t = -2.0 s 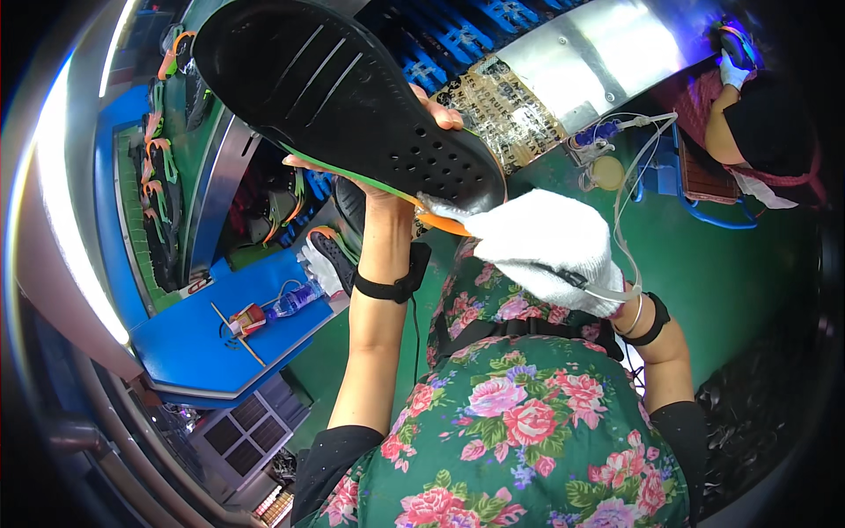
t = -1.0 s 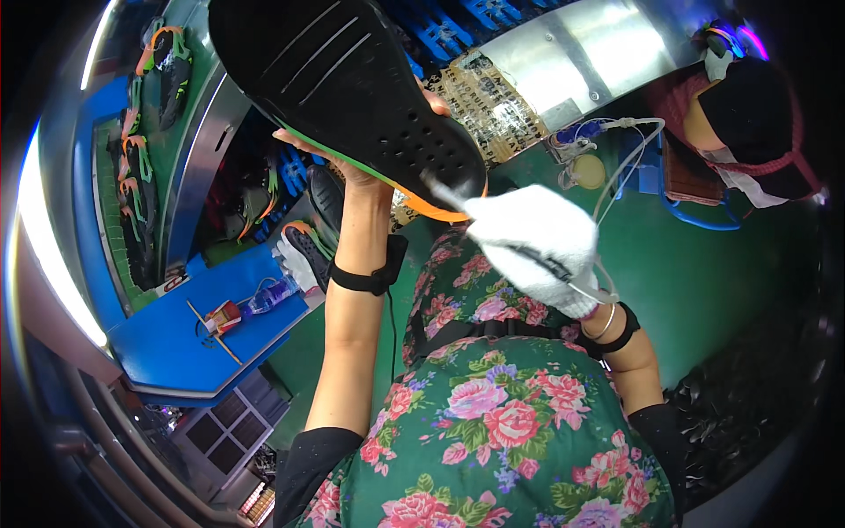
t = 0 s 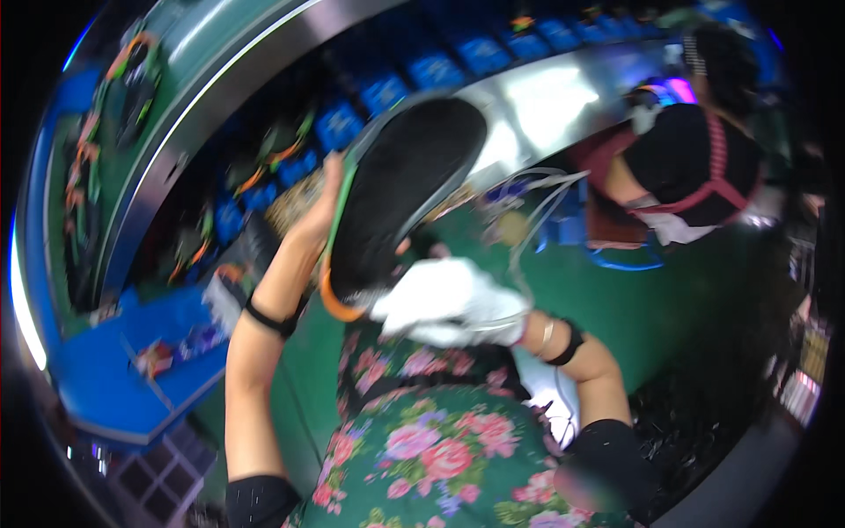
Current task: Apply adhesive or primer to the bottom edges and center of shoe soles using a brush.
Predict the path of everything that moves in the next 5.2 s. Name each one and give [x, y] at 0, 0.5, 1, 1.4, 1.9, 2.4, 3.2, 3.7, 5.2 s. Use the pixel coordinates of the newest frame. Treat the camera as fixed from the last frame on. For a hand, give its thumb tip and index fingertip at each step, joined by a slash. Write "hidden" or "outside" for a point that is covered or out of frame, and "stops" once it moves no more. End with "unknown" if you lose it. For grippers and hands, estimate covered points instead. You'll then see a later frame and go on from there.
adhesive brush with feed tube: [403, 312] [430, 253] [407, 264] [385, 192] [367, 261] [385, 239] [379, 307] [392, 293] [464, 136]
black sole with orange-green trim: [393, 198] [354, 226] [359, 234] [386, 243] [374, 227] [335, 204] [309, 182] [326, 185] [388, 214]
left hand: [319, 145]/[402, 167] [348, 225]/[384, 224] [295, 258]/[365, 226] [330, 259]/[395, 224] [327, 247]/[386, 217] [300, 213]/[378, 172] [260, 204]/[349, 132] [267, 203]/[375, 146] [338, 200]/[409, 195]
right hand: [411, 327]/[391, 325] [419, 270]/[403, 257] [411, 285]/[389, 268] [394, 251]/[358, 223] [381, 281]/[357, 272] [395, 283]/[375, 273] [385, 336]/[361, 335] [399, 329]/[380, 319] [459, 170]/[440, 155]

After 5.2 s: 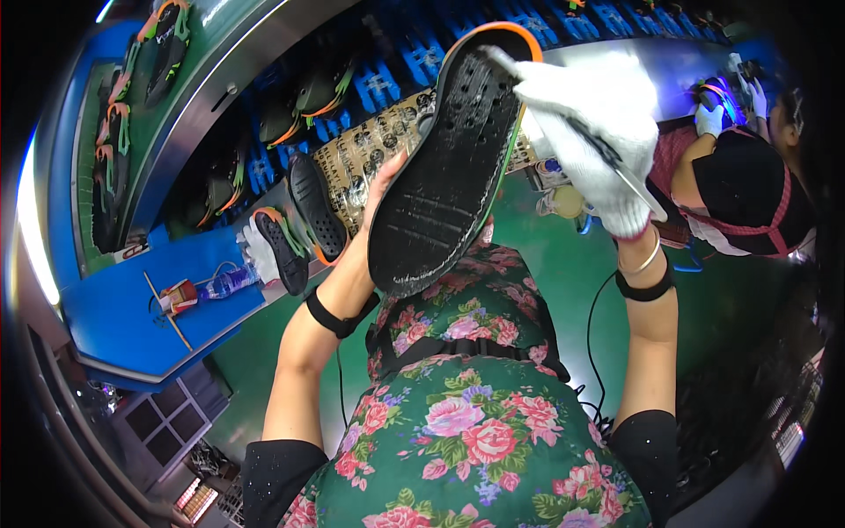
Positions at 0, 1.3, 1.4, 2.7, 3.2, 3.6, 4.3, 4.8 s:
adhesive brush with feed tube: [544, 95] [507, 191] [534, 187] [498, 183] [521, 186] [500, 185] [466, 196] [446, 205]
black sole with orange-green trim: [452, 165] [383, 121] [350, 110] [189, 29] stops
black sole with orange-green trim: [316, 207] [316, 207] [316, 207] [316, 207] [316, 207] [319, 208] [319, 211] [358, 234]
left hand: [397, 146]/[473, 150] [308, 153]/[415, 101] [263, 166]/[379, 83] outside outside [305, 184]/[275, 175] [322, 261]/[309, 255] [291, 257]/[288, 247]
right hand: [534, 129]/[518, 110] [526, 205]/[523, 188] [553, 202]/[552, 189] [496, 188]/[492, 169] [518, 193]/[518, 176] [499, 194]/[494, 176] [468, 207]/[460, 186] [469, 215]/[458, 189]

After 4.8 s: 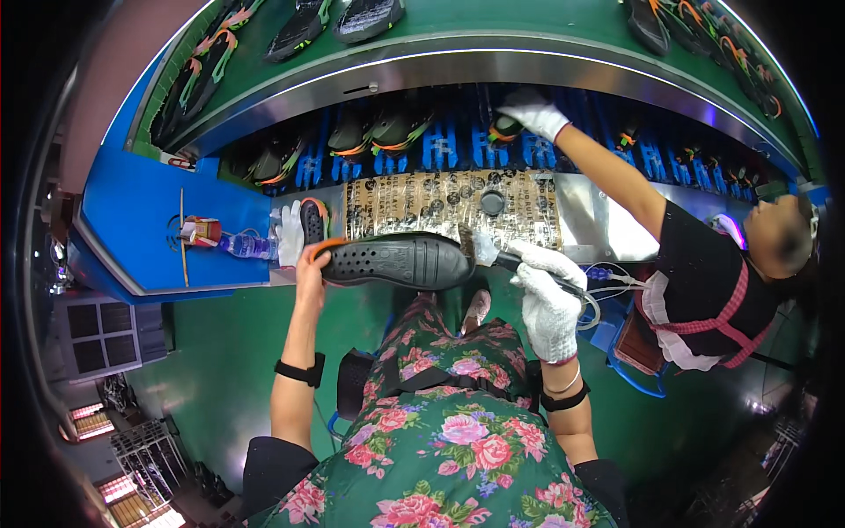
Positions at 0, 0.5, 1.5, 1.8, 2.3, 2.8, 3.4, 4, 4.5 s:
adhesive brush with feed tube: [512, 263] [500, 267] [524, 248] [554, 207] [562, 196] [538, 240] [532, 254] [517, 268] [516, 278]
black sole with orange-green trim: [393, 261] [400, 241] [489, 239] [511, 241] [518, 243] [526, 225] [496, 221] [489, 209] [474, 194]
left hand: [325, 253]/[325, 243] [384, 270]/[383, 260] [410, 219]/[488, 216] [434, 214]/[516, 213] [441, 222]/[522, 220] [471, 214]/[538, 220] [436, 198]/[495, 206] [422, 183]/[514, 205] [399, 165]/[511, 185]
right hand: [525, 276]/[525, 255] [508, 275]/[506, 255] [523, 264]/[528, 251] [544, 240]/[545, 224] [545, 244]/[547, 220] [535, 259]/[535, 230] [519, 282]/[516, 261] [501, 301]/[496, 275] [503, 305]/[501, 290]

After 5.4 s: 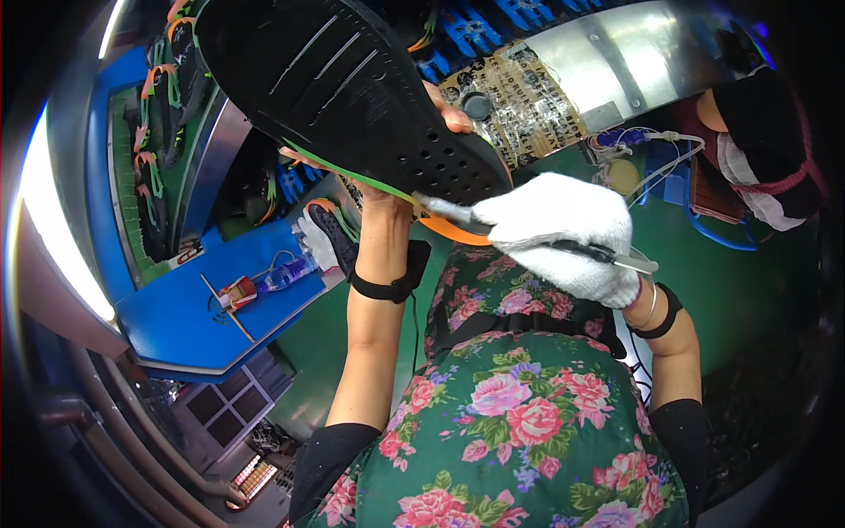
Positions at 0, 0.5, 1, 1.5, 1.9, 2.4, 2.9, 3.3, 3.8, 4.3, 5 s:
adhesive brush with feed tube: [499, 228] [513, 220] [487, 234] [520, 209] [517, 243] [529, 236] [510, 265] [510, 241] [539, 171] [551, 175] [518, 133]
black sole with orange-green trim: [363, 112] [349, 101] [367, 95] [387, 91] [379, 94] [392, 87] [466, 118] [496, 121] [475, 145] [480, 130] [513, 132]
left hand: [293, 154]/[421, 99] [290, 147]/[409, 81] [287, 157]/[418, 69] [300, 159]/[447, 76] [296, 159]/[436, 76] [304, 145]/[450, 70] [325, 84]/[483, 42] [420, 65]/[508, 92] [456, 140]/[493, 137] [411, 168]/[485, 152] [452, 162]/[530, 147]
right hand: [504, 254]/[487, 239] [516, 242]/[506, 224] [498, 268]/[477, 255] [528, 235]/[525, 216] [522, 274]/[505, 262] [526, 259]/[513, 247] [509, 291]/[493, 277] [510, 284]/[494, 279] [529, 193]/[512, 172] [545, 206]/[535, 187] [530, 172]/[505, 146]

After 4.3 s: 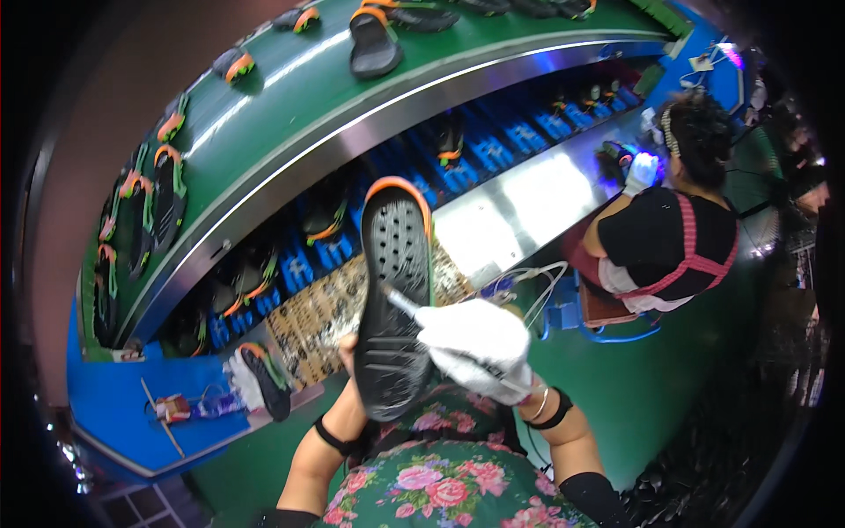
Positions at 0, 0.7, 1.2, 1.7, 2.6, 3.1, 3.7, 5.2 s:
adhesive brush with feed tube: [438, 325] [418, 302] [429, 305] [420, 324] [408, 381] [408, 380] [416, 366] [457, 313]
black sole with orange-green trim: [395, 298] [417, 298] [400, 295] [372, 282] [359, 275] [362, 274] [404, 291] [252, 207]
left hand: [345, 324]/[398, 314] [374, 321]/[431, 309] [354, 311]/[420, 295] [336, 299]/[404, 268] [314, 290]/[395, 249] [304, 293]/[399, 259] [341, 277]/[403, 268] [183, 259]/[271, 187]
right hand: [437, 344]/[429, 332] [426, 324]/[410, 309] [426, 336]/[409, 324] [425, 341]/[413, 328] [412, 388]/[399, 376] [411, 403]/[396, 393] [419, 395]/[404, 390] [457, 324]/[453, 310]

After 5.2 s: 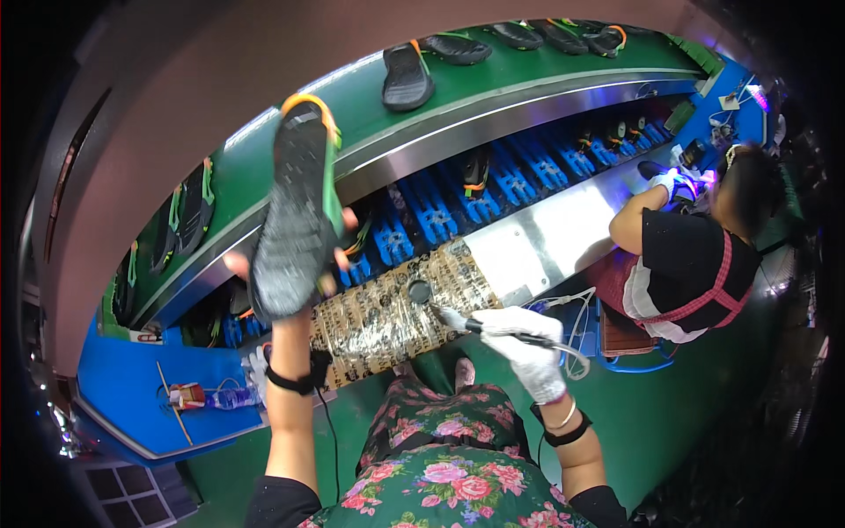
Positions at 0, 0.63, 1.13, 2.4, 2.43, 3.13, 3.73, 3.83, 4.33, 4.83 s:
adhesive brush with feed tube: [486, 329] [470, 344] [518, 322] [424, 356] [423, 355] [430, 361] [432, 376] [440, 361] [433, 380] [438, 373]
black sole with orange-green trim: [298, 209] [283, 148] stops
black sole with orange-green trim: [407, 77] [409, 81] [342, 301] [424, 346] [421, 347] [417, 338] [412, 335] [410, 333] [410, 323] [409, 314]
left hand: [222, 252]/[316, 192] [404, 107]/[396, 101] [267, 252]/[267, 244] [373, 342]/[438, 321] [369, 341]/[436, 321] [374, 340]/[427, 321] [360, 320]/[424, 309] [352, 324]/[416, 304] [339, 312]/[426, 312] [328, 312]/[415, 306]
right hand: [485, 339]/[482, 325] [464, 349]/[460, 334] [517, 335]/[517, 317] [433, 376]/[413, 350] [433, 380]/[411, 357] [436, 383]/[421, 363] [431, 401]/[415, 388] [440, 382]/[430, 365] [435, 396]/[422, 385] [443, 394]/[433, 385]

